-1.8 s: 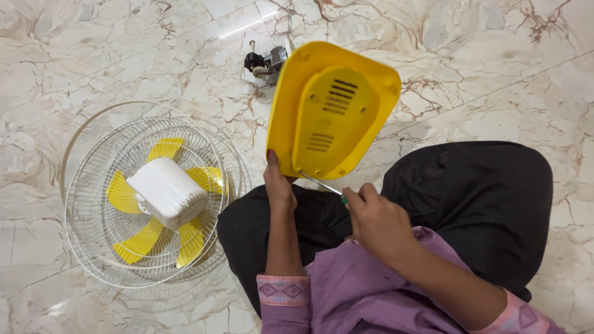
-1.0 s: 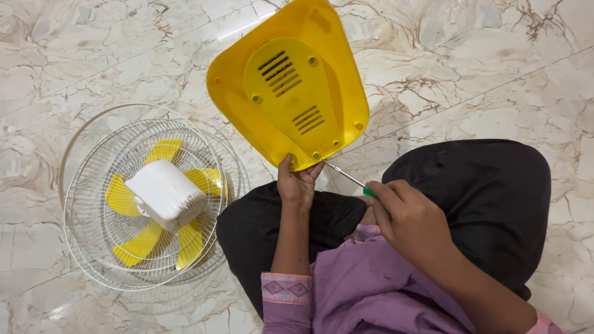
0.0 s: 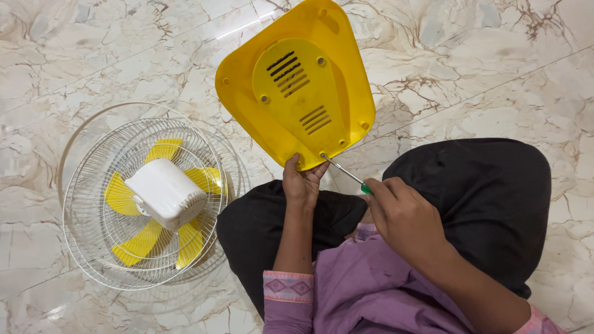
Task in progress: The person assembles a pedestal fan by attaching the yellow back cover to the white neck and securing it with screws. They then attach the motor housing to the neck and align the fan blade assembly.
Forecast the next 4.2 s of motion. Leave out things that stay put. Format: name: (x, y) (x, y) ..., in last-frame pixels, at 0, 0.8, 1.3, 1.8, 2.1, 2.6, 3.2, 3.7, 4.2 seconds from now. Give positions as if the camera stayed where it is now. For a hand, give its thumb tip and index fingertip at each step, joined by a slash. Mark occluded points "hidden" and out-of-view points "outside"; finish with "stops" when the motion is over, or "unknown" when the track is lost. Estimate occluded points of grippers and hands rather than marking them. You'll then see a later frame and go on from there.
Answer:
yellow fan base with vented cover: (296, 87) (302, 87) (312, 96) (311, 103) (320, 106) (318, 104) (317, 105) (318, 106) (331, 108)
green-handled screwdriver: (362, 184) (366, 187) (369, 193) (377, 191) (380, 187) (387, 189) (383, 187) (383, 188) (376, 192)
small metal screw: (323, 155) (330, 156) (339, 158) (344, 158) (348, 160) (346, 158) (348, 158) (348, 159) (349, 164)
left hand: (295, 155)/(304, 146) (303, 157)/(309, 146) (315, 160)/(317, 150) (322, 162)/(324, 152) (334, 163)/(330, 154) (333, 161)/(328, 150) (336, 165)/(331, 153) stops
right hand: (368, 199)/(368, 183) (371, 202)/(373, 188) (383, 201)/(378, 206) (383, 199)/(388, 193) (386, 199)/(395, 192) (396, 206)/(398, 189) (392, 203)/(394, 187) (392, 204)/(394, 189) (382, 204)/(387, 199)

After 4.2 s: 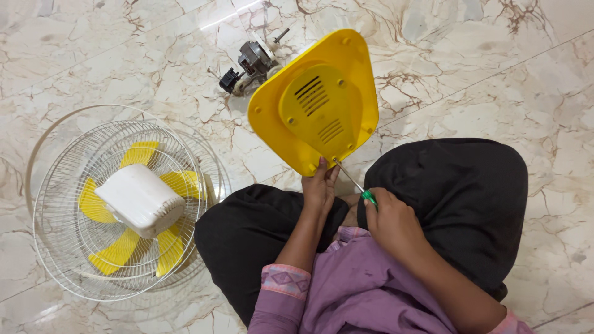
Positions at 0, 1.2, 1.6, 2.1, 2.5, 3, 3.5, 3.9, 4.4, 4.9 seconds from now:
yellow fan base with vented cover: (316, 104) (303, 102) (303, 102) (303, 103) (307, 105) (317, 110) (312, 109) (312, 104) (314, 111) (312, 109)
green-handled screwdriver: (362, 190) (362, 191) (362, 186) (362, 187) (360, 188) (354, 192) (352, 198) (355, 194) (350, 191) (355, 192)
right hand: (368, 201)/(372, 196) (370, 204)/(373, 187) (369, 200)/(369, 185) (368, 199)/(368, 185) (367, 200)/(368, 187) (353, 194)/(363, 193) (357, 190)/(351, 201) (361, 211)/(363, 195) (357, 196)/(354, 204) (360, 200)/(366, 195)

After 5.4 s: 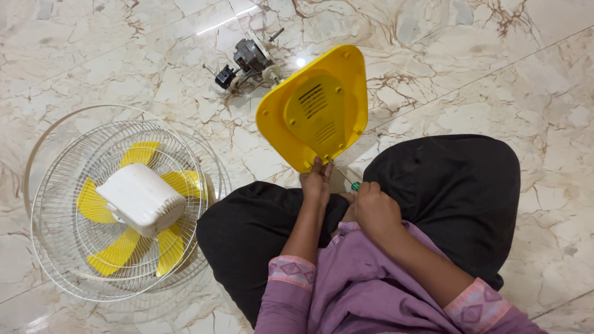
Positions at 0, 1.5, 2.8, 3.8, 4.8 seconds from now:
yellow fan base with vented cover: (315, 109) (320, 103) (306, 101) (288, 104) (281, 106)
green-handled screwdriver: (354, 186) (348, 187) (349, 182) (347, 177) (387, 158)
small metal screw: (328, 159) (328, 155) (323, 153) (319, 150) (316, 151)
left hand: (318, 159)/(314, 153) (318, 158)/(315, 151) (313, 156)/(310, 149) (311, 154)/(307, 145) (300, 152)/(299, 144)
right hand: (355, 194)/(364, 194) (353, 188)/(349, 196) (356, 184)/(352, 189) (351, 189)/(358, 186) (383, 171)/(385, 170)

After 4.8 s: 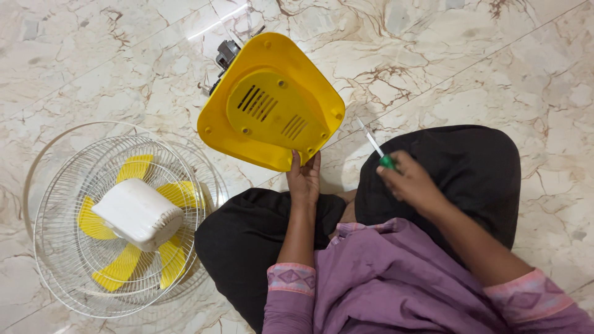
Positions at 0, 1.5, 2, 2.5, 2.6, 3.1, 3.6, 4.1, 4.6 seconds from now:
green-handled screwdriver: (381, 155) (337, 182) (328, 186) (399, 124) (397, 108) (368, 91) (385, 109) stops
small metal screw: hidden hidden hidden hidden hidden hidden hidden (328, 144) (317, 137)
left hand: (294, 153)/(293, 143) (295, 150)/(293, 142) (296, 153)/(293, 145) (292, 153)/(287, 143) (290, 152)/(288, 144) (294, 149)/(289, 143) (308, 150)/(293, 140) (303, 144)/(296, 135) (302, 145)/(296, 137)
right hand: (378, 169)/(381, 167) (341, 186)/(343, 180) (335, 185)/(326, 188) (398, 141)/(397, 129) (400, 119)/(398, 112) (376, 113)/(370, 106) (369, 127)/(365, 128) (333, 144)/(334, 138) (326, 139)/(325, 135)

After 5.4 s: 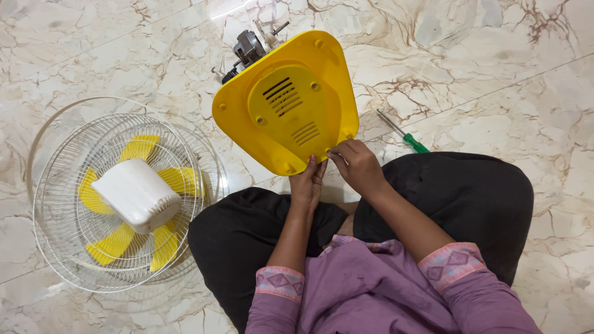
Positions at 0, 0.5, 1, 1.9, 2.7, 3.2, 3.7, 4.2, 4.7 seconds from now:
yellow fan base with vented cover: (288, 105) (289, 105) (288, 104) (269, 97) (269, 102) (269, 104) (276, 105) (278, 106) (281, 105)
green-handled screwdriver: (405, 135) (405, 135) (405, 135) (399, 123) (349, 200) (343, 198) (340, 195) (345, 199) (346, 201)
small metal screw: (329, 152) (323, 153) (318, 153) (318, 153) (318, 153) (314, 156) (317, 157) stops
left hand: (312, 157)/(308, 147) (312, 158)/(308, 148) (311, 157)/(305, 148) (301, 157)/(294, 149) (302, 160)/(294, 151) (302, 161)/(294, 152) (305, 162)/(298, 153) stops
right hand: (332, 157)/(334, 154) (328, 155)/(332, 153) (357, 140)/(367, 140) (413, 144)/(420, 127) (369, 220)/(374, 208) (361, 218)/(365, 205) (348, 211)/(364, 208) (356, 222)/(361, 207) (361, 209)/(359, 206)

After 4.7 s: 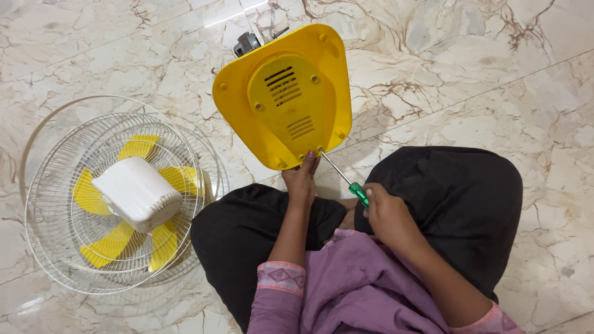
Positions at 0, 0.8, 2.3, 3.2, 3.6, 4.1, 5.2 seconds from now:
yellow fan base with vented cover: (285, 98) (287, 99) (289, 99) (289, 99) (290, 99) (292, 99) (297, 101)
green-handled screwdriver: (352, 186) (356, 181) (354, 184) (371, 153) (346, 149) (323, 151) (317, 155)
right hand: (367, 192)/(364, 191) (364, 198)/(372, 192) (360, 203)/(369, 187) (382, 175)/(376, 160) (334, 159)/(339, 156) (325, 159)/(331, 149) (324, 159)/(331, 157)

